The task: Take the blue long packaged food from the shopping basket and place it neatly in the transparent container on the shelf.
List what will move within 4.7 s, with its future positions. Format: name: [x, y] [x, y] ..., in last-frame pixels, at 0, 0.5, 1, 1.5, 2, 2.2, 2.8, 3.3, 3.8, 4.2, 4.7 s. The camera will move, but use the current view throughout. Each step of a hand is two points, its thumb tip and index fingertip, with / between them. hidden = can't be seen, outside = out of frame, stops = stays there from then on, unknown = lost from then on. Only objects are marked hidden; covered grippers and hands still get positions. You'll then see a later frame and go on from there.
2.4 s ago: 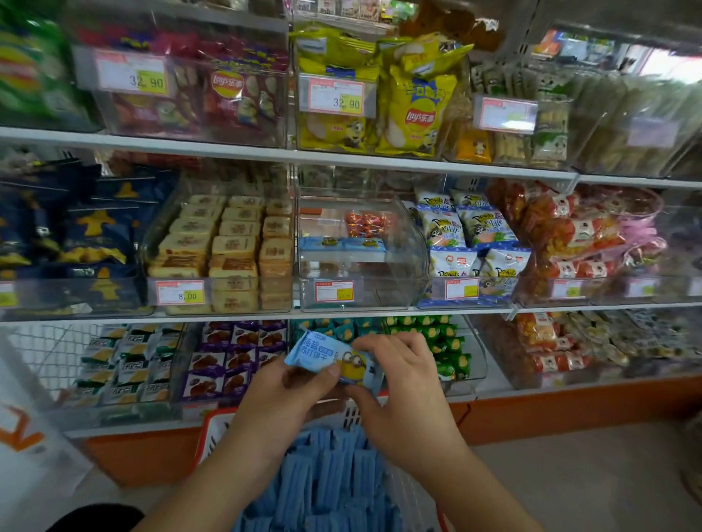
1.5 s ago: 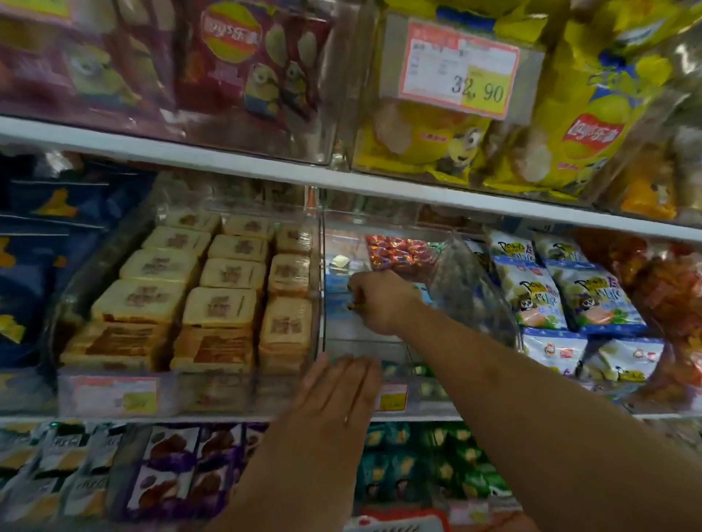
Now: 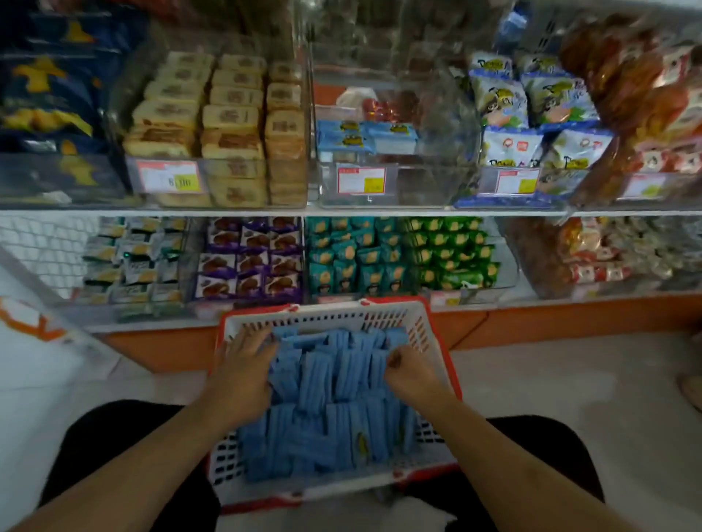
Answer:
blue Minion snack packet: hidden [377, 364] [371, 335] [390, 288] [391, 234] [382, 217] [384, 137] [381, 139] [387, 136] [397, 141] [397, 141]
left hand: [266, 382]/[280, 335] [257, 396]/[271, 360] [261, 378]/[270, 359] [384, 306]/[387, 294] [379, 229]/[406, 217] [398, 180]/[415, 176] [361, 208]/[376, 161] [354, 215]/[370, 164] [356, 215]/[371, 162] [362, 191]/[375, 119] [249, 403]/[265, 355]
right hand: [395, 372]/[395, 376] [378, 371]/[376, 374] [392, 350]/[371, 327] [397, 322]/[405, 263] [438, 280]/[440, 191] [431, 239]/[403, 164] [406, 128]/[389, 113] [401, 133]/[379, 123] [406, 133]/[403, 121] [437, 186]/[416, 181] [386, 418]/[379, 412]

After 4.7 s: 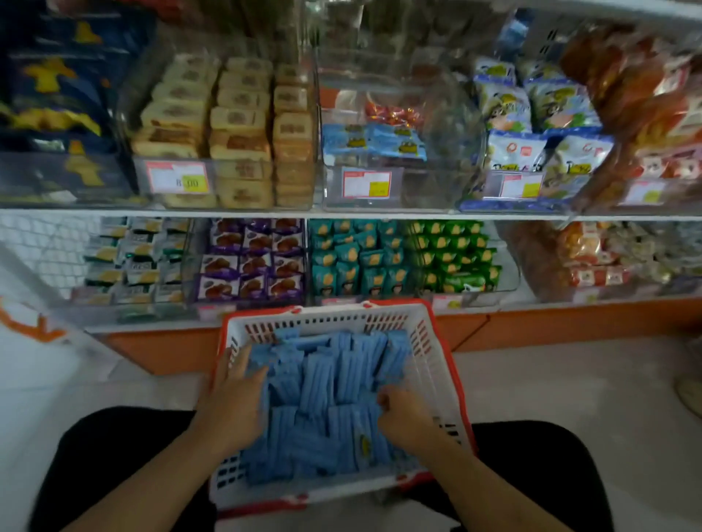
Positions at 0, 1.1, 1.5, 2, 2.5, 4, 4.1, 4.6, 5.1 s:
blue Minion snack packet: hidden [351, 344] [378, 317] [423, 174] [351, 149] [353, 155] stops
blue Minion snack packet: hidden hidden hidden hidden hidden hidden hidden [372, 421] [365, 358]
left hand: [252, 405]/[268, 357] [336, 346]/[342, 343] [362, 306]/[362, 300] [382, 222]/[385, 196] [367, 207]/[369, 151] [249, 415]/[255, 346] [241, 427]/[238, 352] [231, 418]/[237, 355] [247, 385]/[247, 360]
right hand: [389, 420]/[382, 414] [353, 372]/[349, 342] [385, 353]/[395, 294] [430, 215]/[442, 173] [366, 154]/[368, 144] [385, 420]/[382, 417] [379, 430]/[379, 428] [379, 428]/[382, 428] [378, 369]/[363, 346]

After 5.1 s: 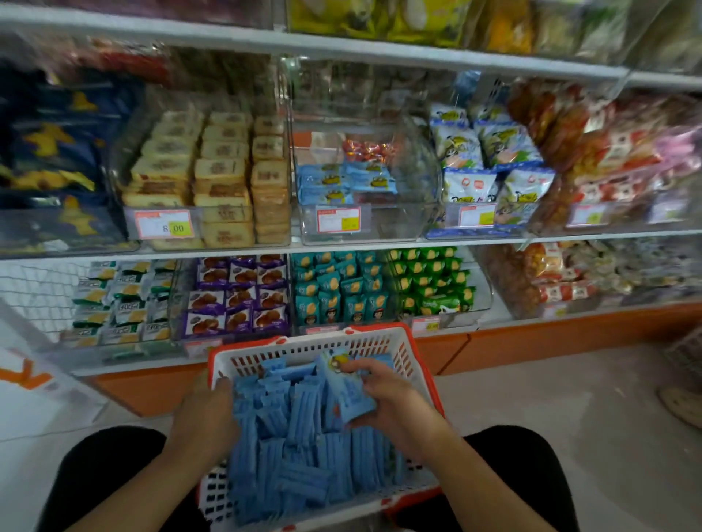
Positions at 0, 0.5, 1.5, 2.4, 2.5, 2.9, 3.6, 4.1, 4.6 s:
blue Minion snack packet: [346, 385] [354, 290] [378, 199] stops
blue Minion snack packet: hidden hidden hidden hidden hidden hidden [333, 445] [337, 404] [345, 336]
left hand: [232, 419]/[233, 393] [377, 290]/[365, 266] [377, 199]/[377, 189] [382, 188]/[383, 186] [383, 181]/[388, 174] [279, 338]/[291, 321] [232, 439]/[222, 376] [242, 433]/[227, 381] [285, 335]/[299, 343]
right hand: [354, 394]/[340, 373] [355, 323]/[370, 312] [436, 184]/[444, 188] [437, 184]/[444, 191] [435, 184]/[443, 191] [401, 312]/[400, 296] [325, 457]/[333, 453] [334, 415]/[334, 417] [360, 357]/[355, 332]

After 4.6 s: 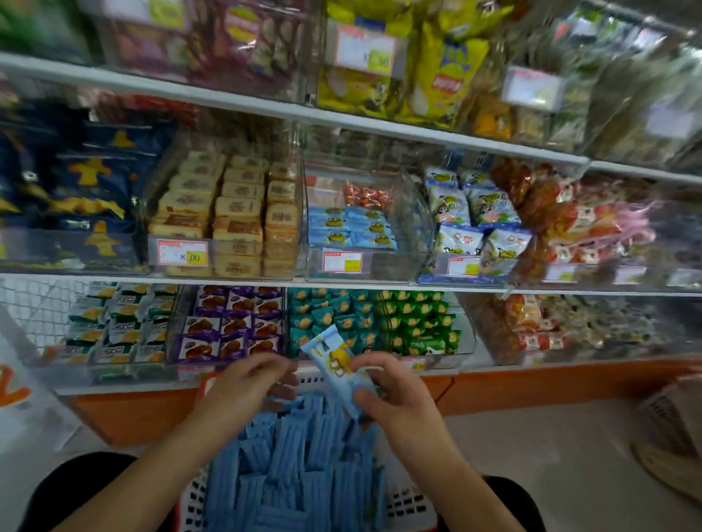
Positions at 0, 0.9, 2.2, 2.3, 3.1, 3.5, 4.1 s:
blue Minion snack packet: [341, 370] [349, 291] [326, 255] stops
blue Minion snack packet: hidden hidden hidden hidden hidden [314, 484] [334, 461]
left hand: [285, 365]/[297, 374] [352, 263]/[353, 256] [326, 304]/[334, 256] [323, 301]/[334, 254] [225, 463]/[248, 410] [220, 494]/[241, 451] [228, 490]/[243, 462]
right hand: [355, 390]/[353, 366] [371, 303]/[356, 268] [343, 254]/[333, 242] [348, 250]/[341, 241] [336, 441]/[331, 434] [311, 495]/[318, 492] [336, 463]/[337, 468]

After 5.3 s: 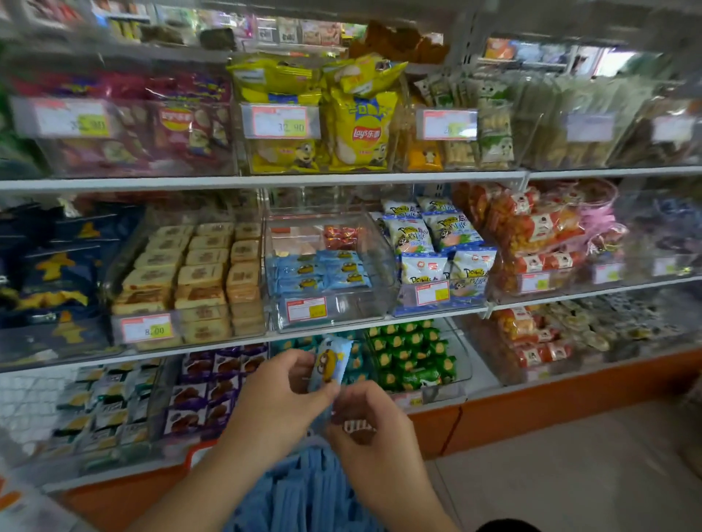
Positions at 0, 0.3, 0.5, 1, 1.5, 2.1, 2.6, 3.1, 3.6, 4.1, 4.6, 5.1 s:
blue Minion snack packet: [328, 373] [345, 282] [351, 260] [362, 292] [360, 289] [354, 295] stops
blue Minion snack packet: hidden hidden hidden hidden hidden hidden hidden hidden hidden outside outside [299, 461]
left hand: [341, 384]/[328, 365] [347, 299]/[343, 277] [345, 274]/[344, 259] [359, 302]/[351, 292] [353, 297]/[348, 287] [316, 293]/[325, 290] [331, 299]/[339, 292] [325, 291]/[333, 284] [215, 517]/[176, 464] outside/[182, 496] outside/[181, 493] [249, 433]/[260, 445]
right hand: [331, 425]/[334, 408] [394, 306]/[388, 297] [398, 261]/[402, 259] [394, 267]/[397, 273] [393, 266]/[396, 273] [395, 268]/[399, 275] [394, 267]/[398, 275] [393, 267]/[396, 280] [340, 515]/[336, 510] outside/[341, 526] [312, 527]/[322, 511] [315, 453]/[314, 408]

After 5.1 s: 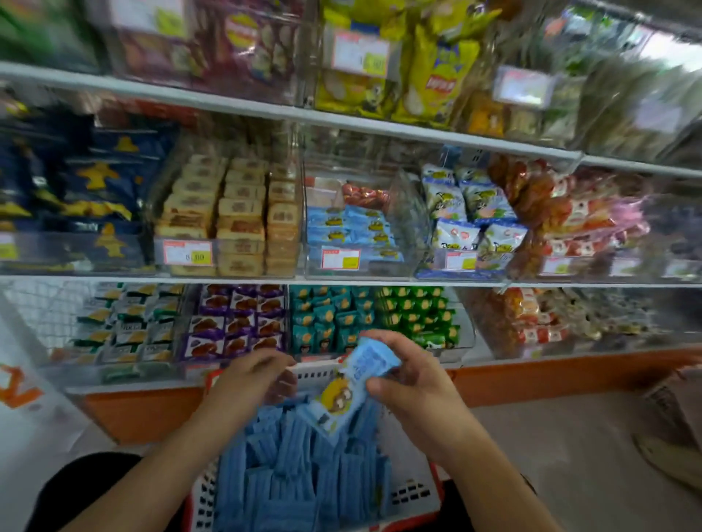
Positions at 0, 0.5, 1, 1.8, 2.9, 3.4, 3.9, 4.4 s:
blue Minion snack packet: [348, 387] [366, 358] [367, 307] [325, 252] hidden [316, 268] stops
blue Minion snack packet: hidden hidden hidden hidden hidden [294, 437] [292, 420] [332, 384]
left hand: [287, 361]/[296, 373] [353, 350]/[347, 345] [350, 315]/[340, 305] [309, 304]/[324, 250] [313, 300]/[324, 242] [231, 462]/[204, 387] [222, 464]/[191, 400] [239, 446]/[206, 383]
right hand: [363, 382]/[360, 344] [376, 349]/[386, 330] [377, 328]/[380, 301] [350, 248]/[334, 251] [378, 254]/[379, 268] [324, 462]/[323, 452] [288, 426]/[307, 424] [344, 396]/[343, 371]

